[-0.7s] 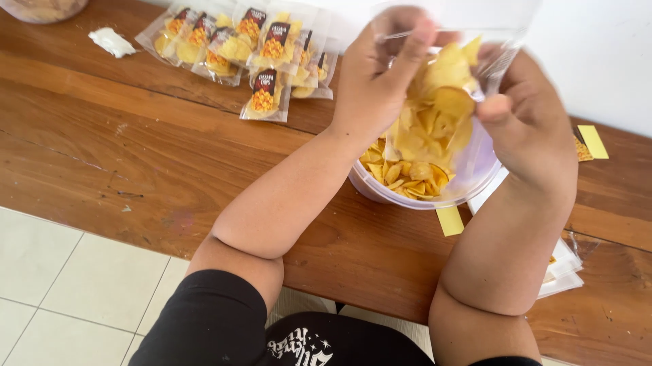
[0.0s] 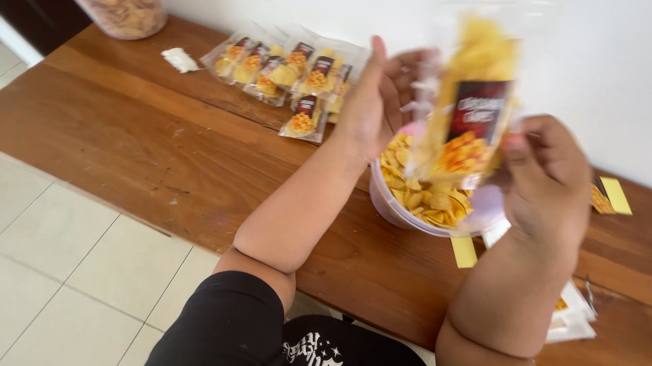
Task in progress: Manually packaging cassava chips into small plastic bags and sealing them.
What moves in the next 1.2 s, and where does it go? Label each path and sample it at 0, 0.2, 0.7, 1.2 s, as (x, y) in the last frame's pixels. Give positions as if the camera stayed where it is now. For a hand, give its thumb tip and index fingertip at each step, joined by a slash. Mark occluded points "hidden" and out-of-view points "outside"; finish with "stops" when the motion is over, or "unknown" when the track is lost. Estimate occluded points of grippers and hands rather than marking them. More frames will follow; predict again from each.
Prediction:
clear bag of cassava chips: (475, 102) (477, 91) (262, 65) (253, 53)
left hand: (375, 42)/(433, 57) (418, 133)/(430, 109) (238, 88)/(234, 71) (235, 70)/(234, 56)
right hand: (512, 133)/(513, 138) (495, 141)/(512, 137) (259, 119)/(292, 78) (260, 90)/(263, 61)

